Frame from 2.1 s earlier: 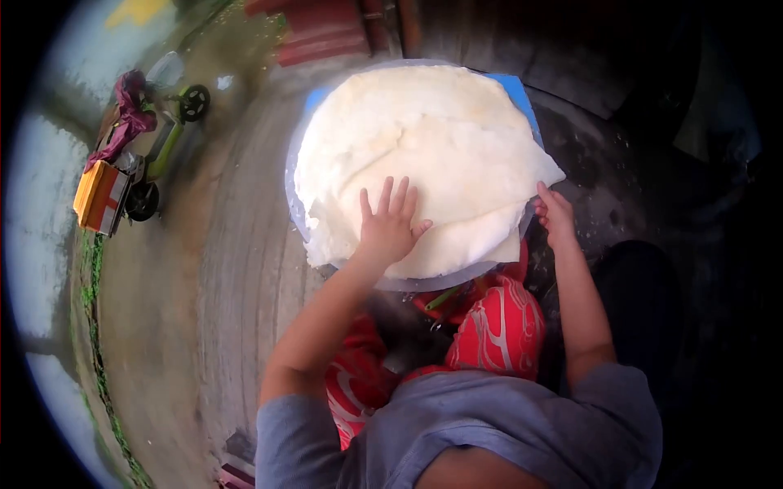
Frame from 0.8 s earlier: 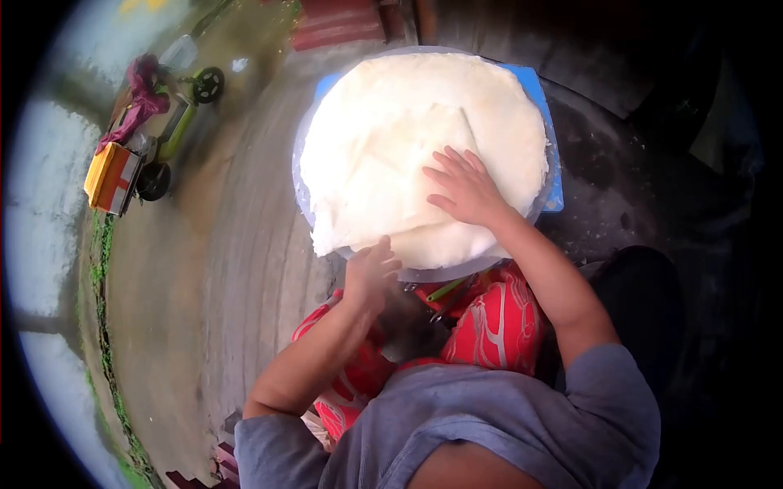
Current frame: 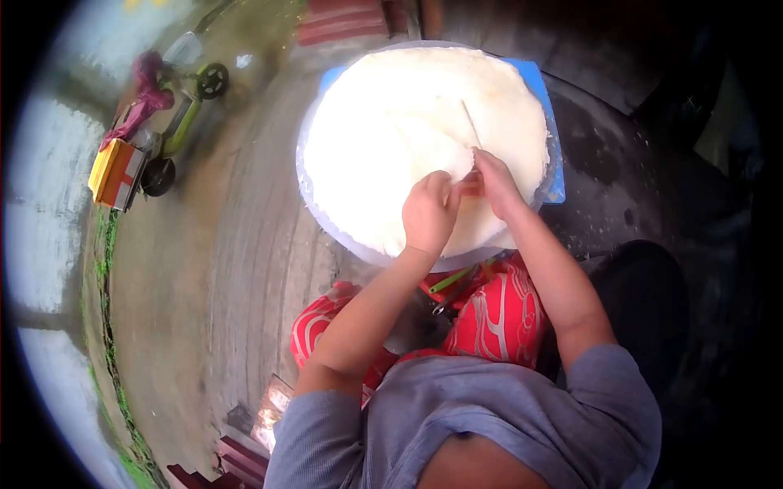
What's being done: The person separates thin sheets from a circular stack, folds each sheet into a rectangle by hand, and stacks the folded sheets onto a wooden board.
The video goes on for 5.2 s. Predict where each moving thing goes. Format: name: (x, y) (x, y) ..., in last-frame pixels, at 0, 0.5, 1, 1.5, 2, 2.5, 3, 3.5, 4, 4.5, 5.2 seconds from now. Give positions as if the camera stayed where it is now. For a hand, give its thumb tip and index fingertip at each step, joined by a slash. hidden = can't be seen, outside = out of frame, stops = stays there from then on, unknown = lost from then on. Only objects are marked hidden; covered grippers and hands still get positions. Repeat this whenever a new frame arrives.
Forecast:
thin cream-colored sheet: (431, 159) (439, 160) (436, 158) (433, 161) (373, 169) (249, 440) (279, 463) (288, 461) (295, 450) (284, 455) (278, 444)
left hand: (459, 187)/(446, 178) (437, 173)/(418, 150) (424, 164)/(405, 134) (370, 149)/(367, 144) (299, 328)/(309, 311) (245, 468)/(242, 443) (293, 483)/(285, 477) (295, 466)/(279, 463) (283, 465)/(280, 465) (283, 459)/(268, 456) (263, 414)/(254, 407)
right hand: (468, 155)/(459, 155) (473, 175)/(471, 148) (448, 202)/(441, 182) (471, 165)/(480, 144) (354, 163)/(355, 122) (219, 454)/(205, 423) (283, 461)/(274, 452) (309, 465)/(299, 468) (324, 455)/(318, 454) (290, 460)/(281, 463) (369, 240)/(375, 234)

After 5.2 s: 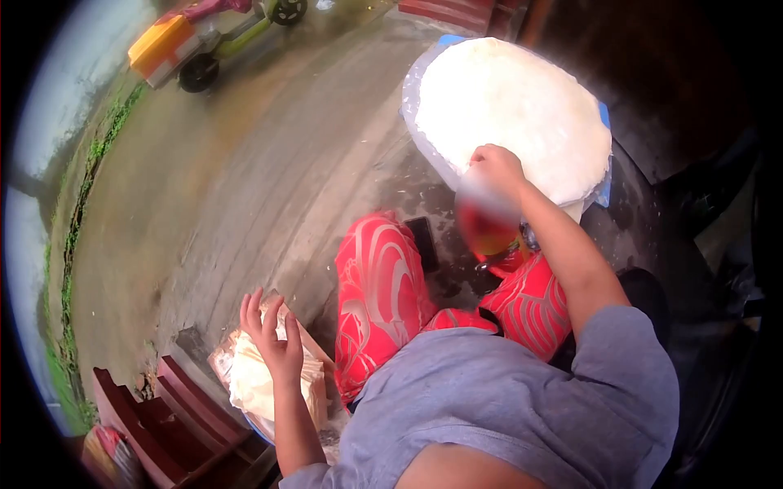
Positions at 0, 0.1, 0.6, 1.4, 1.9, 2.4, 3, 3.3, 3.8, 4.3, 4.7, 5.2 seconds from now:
thin cream-colored sheet: (514, 120) (514, 119) (513, 125) (495, 135) (479, 128) (619, 140) (612, 95) (582, 112) (540, 160) (511, 117) (515, 121) (517, 128)
left hand: (288, 315)/(282, 300) (301, 295)/(296, 278) (489, 221)/(492, 195) (495, 206)/(491, 170) (502, 203)/(492, 180) (575, 177)/(583, 205) outside/(562, 2) (519, 65)/(513, 57) (480, 170)/(481, 172) (511, 148)/(505, 119) (480, 178)/(489, 148) (467, 169)/(482, 148)
right hand: (473, 166)/(478, 164) (476, 162)/(480, 164) (503, 158)/(504, 155) (505, 96)/(511, 82) (517, 71)/(516, 83) (709, 110)/(700, 99) unknown

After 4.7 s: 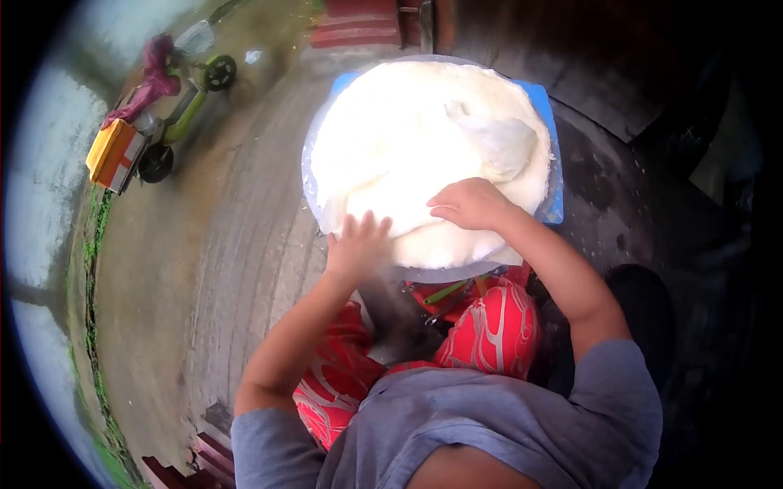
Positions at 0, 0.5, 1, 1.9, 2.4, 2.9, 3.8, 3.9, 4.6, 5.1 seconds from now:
thin cream-colored sheet: (422, 161) (432, 162) (434, 177) (404, 73) (463, 177) (475, 169) (465, 182) (465, 182) (442, 181) (438, 184)
left hand: (383, 254)/(386, 217) (368, 248)/(377, 220) (352, 247)/(363, 221) (375, 189)/(366, 150) (384, 238)/(392, 214) (426, 163)/(433, 153) (498, 239)/(495, 201) (513, 246)/(506, 204) (475, 239)/(475, 208) (447, 242)/(436, 213)
right hand: (437, 211)/(436, 199) (541, 141)/(546, 143) (487, 206)/(483, 180) (515, 37)/(482, 34) (576, 196)/(562, 188) (575, 194)/(562, 189) (583, 197)/(564, 187) (585, 196)/(565, 186) (473, 217)/(459, 196) (483, 163)/(490, 139)

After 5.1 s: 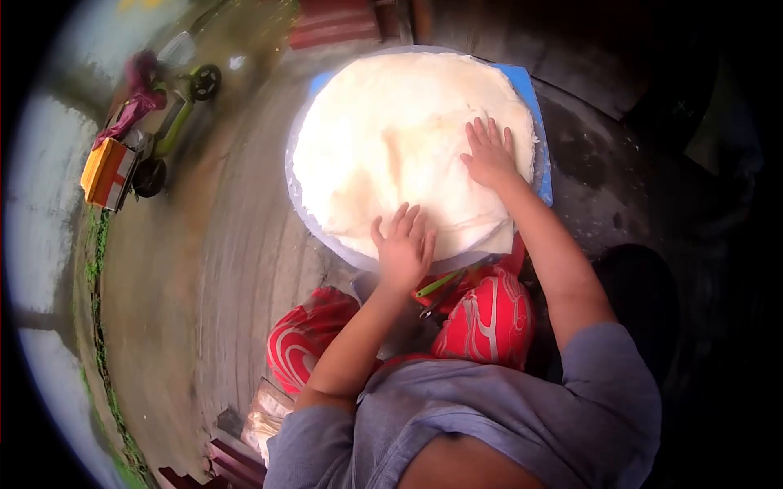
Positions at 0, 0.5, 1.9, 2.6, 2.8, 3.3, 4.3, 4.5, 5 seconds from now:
thin cream-colored sheet: (418, 177) (413, 179) (419, 178) (238, 458) (234, 478) (287, 457) (277, 464) (283, 455) (281, 450)
left hand: (431, 235)/(418, 207) (349, 228)/(325, 232) (421, 268)/(417, 243) (241, 470)/(241, 444) outside/(231, 480) (301, 475)/(293, 471) (281, 458)/(262, 455) (272, 444)/(259, 439) (264, 447)/(250, 443)
right hand: (464, 152)/(470, 127) (452, 201)/(448, 174) (448, 164)/(451, 138) (202, 467)/(192, 445) (218, 483)/(207, 469) (299, 445)/(292, 433) (298, 462)/(282, 461) (320, 456)/(308, 458) (233, 415)/(229, 412)

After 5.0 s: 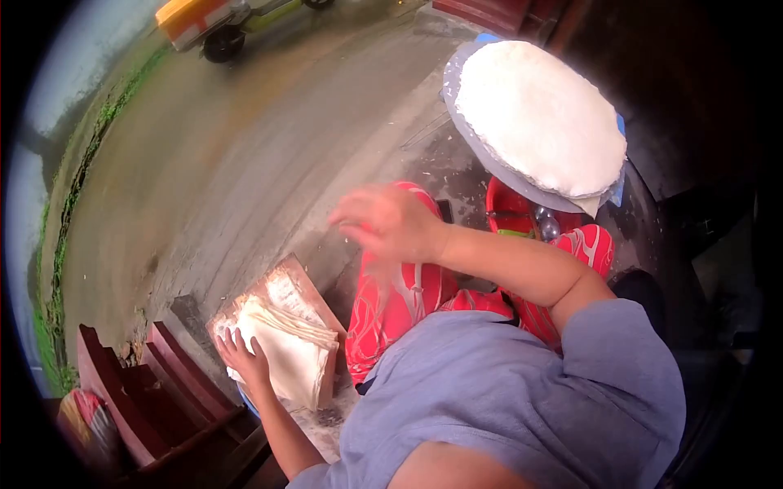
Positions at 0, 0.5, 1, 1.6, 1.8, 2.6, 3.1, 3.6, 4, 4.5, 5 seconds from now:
thin cream-colored sheet: (541, 120) (541, 120) (543, 116) (542, 116) (541, 115) (532, 126) (503, 124) (490, 121) (514, 118) (532, 130) (593, 122)
left hand: (252, 339)/(235, 328) (327, 214)/(329, 196) (494, 190)/(494, 155) (492, 188)/(490, 148) (493, 187)/(490, 149) (493, 182)/(489, 150) (499, 179)/(491, 151) (502, 175)/(493, 152) (502, 173)/(493, 153) (534, 153)/(523, 152) (560, 157)/(569, 188)
right hand: (347, 229)/(344, 222) (509, 151)/(514, 152) (504, 145)/(508, 145) (511, 136)/(514, 136) (500, 140)/(506, 138) (549, 120)/(549, 117) (498, 87)/(503, 88) (477, 92)/(489, 69) (561, 96)/(563, 100) (556, 78)/(571, 67) (658, 116)/(652, 111)

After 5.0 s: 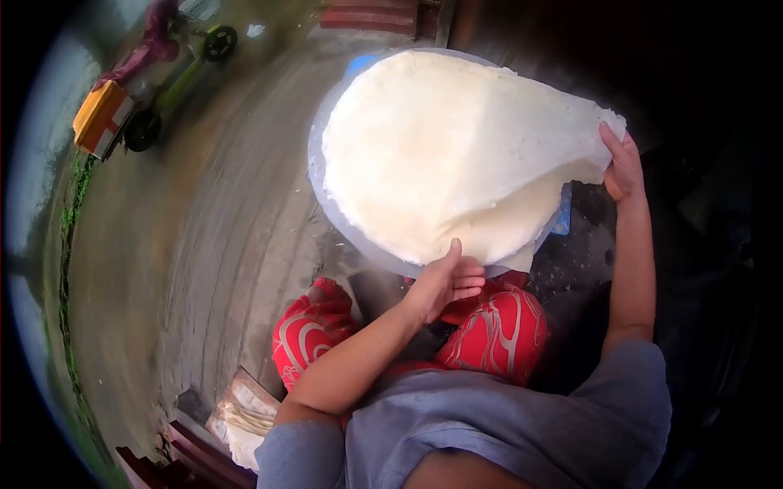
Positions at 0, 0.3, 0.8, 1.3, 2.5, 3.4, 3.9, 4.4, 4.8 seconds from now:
thin cream-colored sheet: (508, 147) (622, 210) (605, 187) (498, 148) (465, 219) (448, 204) (452, 194) (467, 121) (468, 135)
left hand: (453, 239)/(478, 264) (477, 232)/(489, 235) (467, 93)/(481, 91) (351, 184)/(362, 175) (361, 297)/(387, 299) (349, 287)/(347, 283) (307, 284)/(307, 277) (268, 125)/(275, 127) (322, 173)/(323, 179)
right hand: (603, 125)/(594, 114) (724, 225)/(718, 201) (718, 95)/(700, 78) (639, 177)/(625, 158) (569, 142)/(554, 139) (491, 219)/(496, 231) (581, 152)/(573, 155) (623, 58)/(613, 59) (599, 178)/(591, 173)

